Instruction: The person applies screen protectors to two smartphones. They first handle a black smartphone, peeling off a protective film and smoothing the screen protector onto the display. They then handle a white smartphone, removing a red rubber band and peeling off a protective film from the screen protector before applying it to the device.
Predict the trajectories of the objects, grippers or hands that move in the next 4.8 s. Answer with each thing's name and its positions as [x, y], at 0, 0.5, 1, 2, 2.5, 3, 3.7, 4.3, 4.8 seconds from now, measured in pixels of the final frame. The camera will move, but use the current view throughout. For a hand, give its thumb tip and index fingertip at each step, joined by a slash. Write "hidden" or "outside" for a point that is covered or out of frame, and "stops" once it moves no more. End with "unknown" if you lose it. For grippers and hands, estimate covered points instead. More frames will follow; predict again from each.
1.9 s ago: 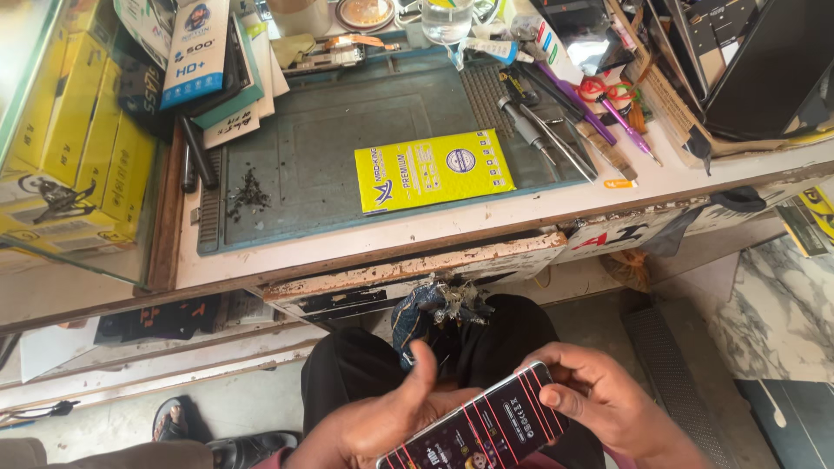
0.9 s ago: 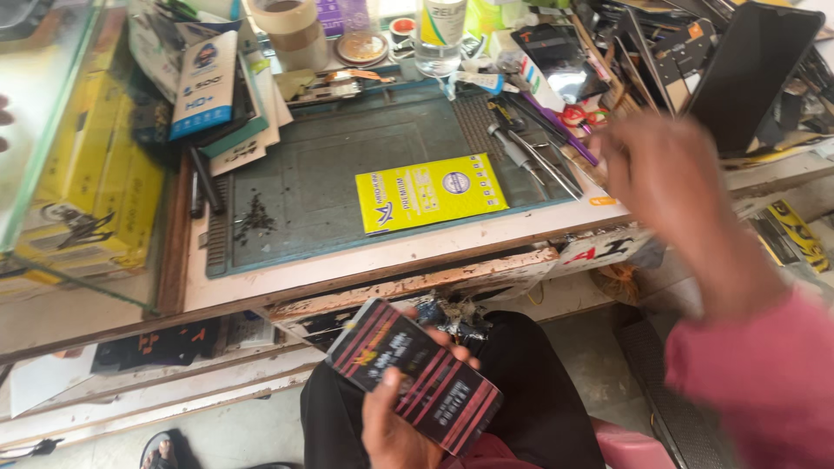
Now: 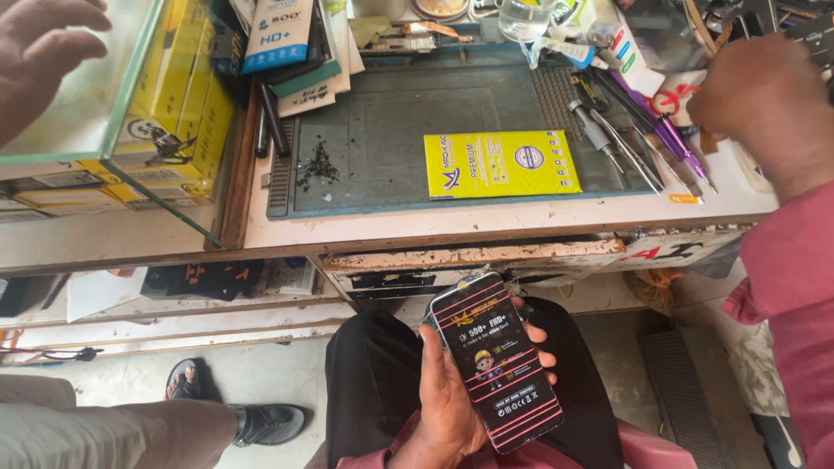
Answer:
black smartphone with printed screen film: [495, 361] [499, 368] [504, 378] [507, 387] [509, 393] [516, 398] [500, 378] [463, 345] [469, 346]
red rubber band: [693, 72] [715, 47] [640, 112] [552, 321] [551, 335] [540, 329] [523, 320] [492, 346] [489, 339]
red rubber band: hidden [705, 37] [618, 109] [571, 136] stops
red rubber band: hidden [701, 33] [614, 112] [557, 130] stops
green rubber band: hidden [707, 72] [635, 128] [597, 178] stops
left hand: [418, 327]/[512, 304] [425, 330]/[518, 310] [443, 334]/[523, 318] [510, 380]/[536, 350] [514, 384]/[536, 348] [520, 388]/[551, 368] [513, 365]/[529, 350] [461, 318]/[493, 309] [477, 326]/[493, 309]
right hand: [713, 107]/[724, 114] [725, 59]/[735, 57] [656, 109]/[651, 109] [570, 323]/[564, 318] [564, 334]/[555, 343] [573, 315]/[558, 327] [553, 362]/[538, 340] [539, 419]/[534, 408] [554, 406]/[540, 363]

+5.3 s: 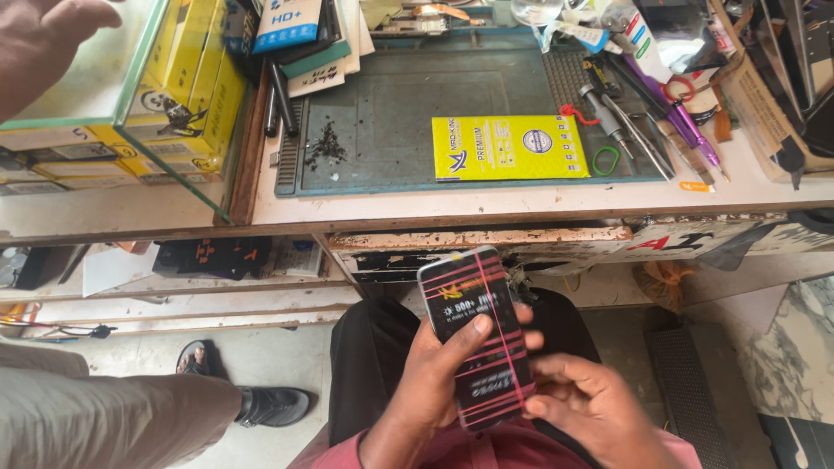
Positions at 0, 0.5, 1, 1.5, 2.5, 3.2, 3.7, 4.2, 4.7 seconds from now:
black smartphone with printed screen film: [478, 339] [501, 398] [450, 332] [469, 354] [479, 358] [482, 376] [485, 376] [438, 322] [450, 324]
red rubber band: [500, 332] [518, 416] [436, 350] [452, 366] [459, 368] [461, 379] [464, 379] [417, 334] [433, 336]
red rubber band: [580, 117] [580, 117] [580, 117] [585, 97] [513, 253] [522, 278] [520, 285] [484, 325] [471, 312]
red rubber band: [566, 111] [566, 111] [566, 111] [571, 103] [544, 146] stops
left hand: [481, 322]/[496, 296] [452, 308]/[531, 339] [414, 308]/[449, 242] [452, 312]/[479, 272] [469, 317]/[480, 250] [485, 339]/[532, 325] [495, 344]/[529, 336] [402, 258]/[449, 258] [426, 273]/[464, 265]
right hand: [539, 398]/[527, 366] [551, 362]/[538, 359] [512, 365]/[501, 335] [601, 99]/[604, 87] [533, 265]/[530, 250] [525, 269]/[531, 249] [544, 281]/[552, 253] [532, 427]/[550, 409] [529, 395]/[545, 372]

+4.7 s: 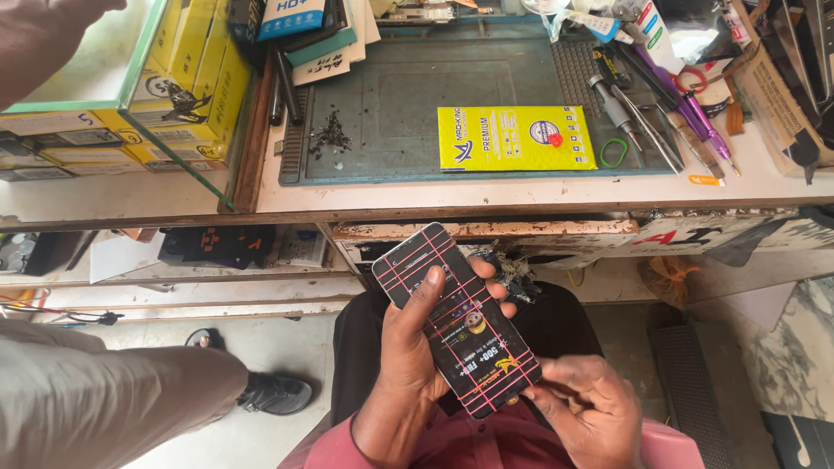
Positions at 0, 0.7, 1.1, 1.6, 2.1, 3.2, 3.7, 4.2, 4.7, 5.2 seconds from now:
black smartphone with printed screen film: [456, 320] [459, 337] [455, 335] [472, 339] [494, 346] [507, 368] [463, 312] [473, 320] [485, 320] [502, 340]
red rubber band: [439, 332] [443, 350] [442, 348] [454, 352] [481, 363] [488, 371] [445, 324] [456, 334] [467, 335] [484, 353]
red rubber band: [477, 309] [481, 326] [482, 328] [502, 336] [524, 339] [538, 371] [485, 300] [493, 309] [504, 308] [525, 330]
red rubber band: [554, 139] [554, 139] [554, 139] [559, 175] [530, 290] [514, 310] [495, 339] [480, 320] [486, 319] [503, 339]
left hand: [433, 268]/[471, 261] [427, 295]/[451, 262] [446, 296]/[467, 265] [482, 305]/[497, 258] [513, 320]/[524, 292] [496, 309]/[536, 329] [401, 248]/[485, 257] [418, 260]/[499, 265] [447, 288]/[494, 252] [491, 325]/[456, 283]
right hand: [534, 392]/[550, 370] [533, 387]/[520, 355] [605, 187]/[609, 176] [566, 176]/[572, 171] [542, 298]/[559, 286] [554, 384]/[531, 300] [537, 441]/[531, 429] [523, 391]/[512, 376] [547, 377]/[533, 340] [562, 391]/[548, 349]

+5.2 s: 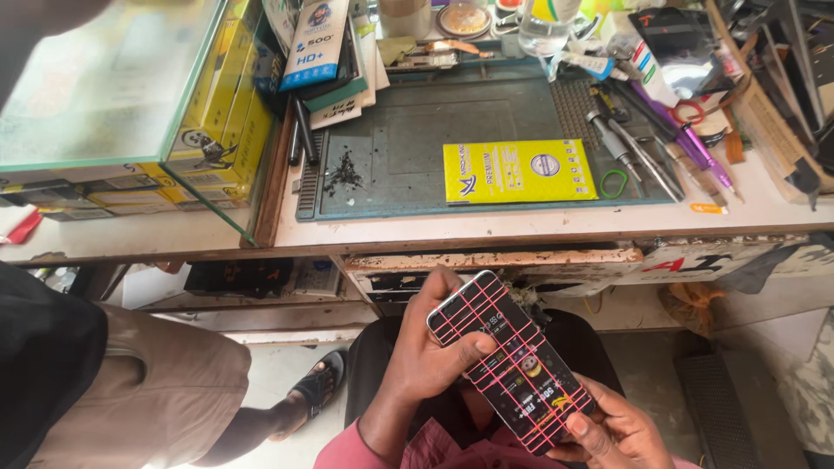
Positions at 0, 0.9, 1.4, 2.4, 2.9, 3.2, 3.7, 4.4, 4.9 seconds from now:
black smartphone with printed screen film: [511, 362] [556, 389] [544, 406] [547, 353] [536, 343] [527, 341] [525, 344] stops
red rubber band: [494, 375] [554, 411] [559, 423] [569, 354] [557, 342] [548, 336] [545, 338] stops
red rubber band: [529, 350] [559, 368] [530, 389] [526, 352] [516, 346] [507, 347] [505, 350] stops
red rubber band: [512, 361] [556, 387] [543, 404] [546, 352] [536, 343] [527, 341] [525, 344] stops
left hand: [493, 344]/[462, 305] [398, 313]/[502, 324] [510, 343]/[554, 401] [485, 316]/[587, 350] [465, 315]/[578, 323] [455, 322]/[554, 305] [453, 325]/[557, 310] [454, 326]/[559, 317] [452, 327]/[553, 314]
right hand: [576, 416]/[561, 373] [662, 400]/[611, 368] [607, 351]/[576, 320] [605, 375]/[612, 335] [588, 433]/[618, 375] [577, 433]/[608, 384] [595, 418]/[603, 393] [595, 414]/[603, 393] [563, 423]/[597, 387]

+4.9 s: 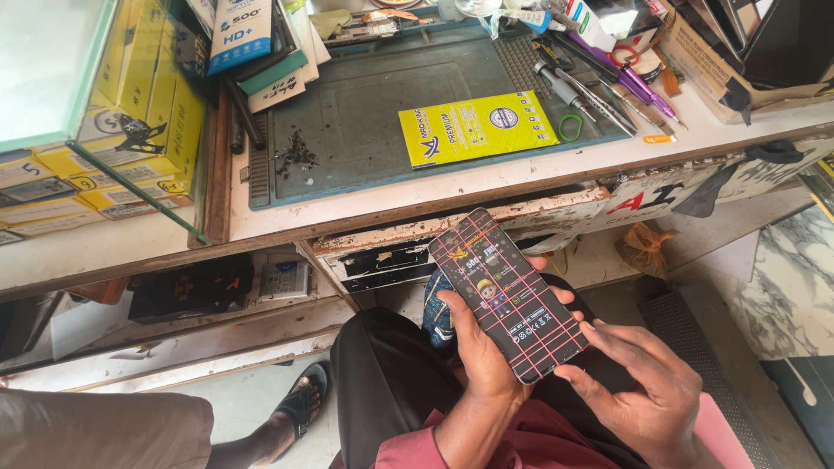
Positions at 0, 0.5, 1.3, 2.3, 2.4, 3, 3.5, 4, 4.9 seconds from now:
black smartphone with printed screen film: [508, 297] [513, 296] [519, 299] [549, 326] [549, 329] [559, 342] [567, 342] [577, 355] [584, 363]
red rubber band: [526, 285] [530, 286] [537, 290] [568, 327] [569, 328] [580, 343] [589, 343] [599, 363] [607, 371]
red rubber band: [490, 307] [494, 308] [500, 310] [523, 325] [524, 327] [532, 339] [540, 339] [552, 346] [558, 352]
red rubber band: [508, 297] [513, 296] [519, 299] [546, 326] [547, 328] [556, 341] [564, 342] [576, 355] [581, 362]
left hand: [437, 293]/[535, 262] [436, 294]/[539, 265] [446, 292]/[554, 273] [478, 282]/[593, 321] [479, 287]/[597, 316] [492, 293]/[599, 337] [496, 296]/[605, 344] [510, 293]/[610, 354] [528, 297]/[619, 358]
right hand: [561, 369]/[589, 325] [592, 349]/[594, 326] [598, 359]/[599, 342] [622, 349]/[629, 330] [616, 347]/[623, 326] [617, 353]/[616, 340] [630, 357]/[626, 343] [639, 365]/[650, 266] [643, 370]/[648, 282]

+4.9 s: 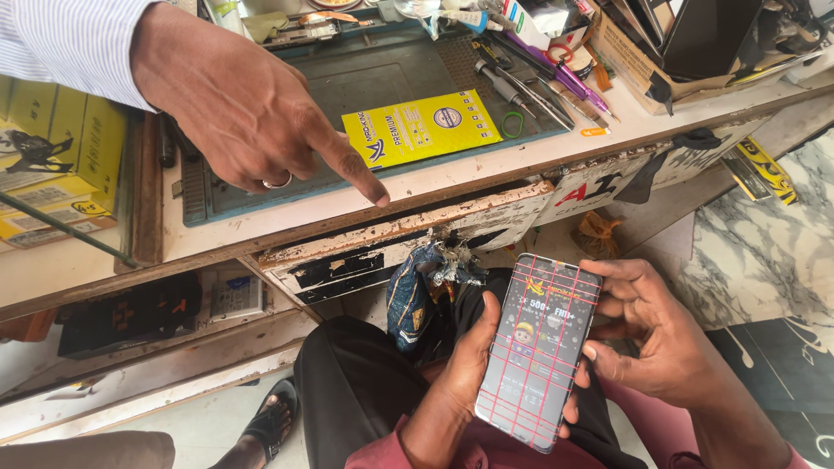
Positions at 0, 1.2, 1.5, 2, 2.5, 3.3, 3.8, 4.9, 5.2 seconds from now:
black smartphone with printed screen film: [538, 352] [536, 355] [537, 358] [545, 355] [545, 353] [547, 356] [547, 355] [496, 304] [496, 307]
red rubber band: [559, 357] [556, 360] [558, 364] [565, 362] [566, 357] [567, 361] [567, 360] [515, 297] [516, 300]
red rubber band: [513, 344] [511, 347] [512, 350] [520, 349] [521, 346] [522, 349] [522, 348] [476, 313] [480, 314]
red rubber band: [536, 352] [533, 355] [534, 358] [542, 356] [543, 353] [545, 356] [546, 355] [496, 304] [498, 307]
left hand: [483, 294]/[569, 343] [476, 296]/[567, 347] [476, 300]/[570, 358] [485, 298]/[572, 352] [488, 297]/[570, 344] [487, 297]/[575, 345] [484, 297]/[575, 353] [426, 299]/[517, 272] [434, 309]/[519, 287]
right hand: [591, 353]/[588, 268] [585, 355]/[580, 264] [589, 361]/[577, 269] [596, 360]/[587, 270] [595, 353]/[588, 267] [597, 358]/[594, 269] [602, 359]/[595, 269] [555, 353]/[546, 329] [535, 363]/[520, 339]

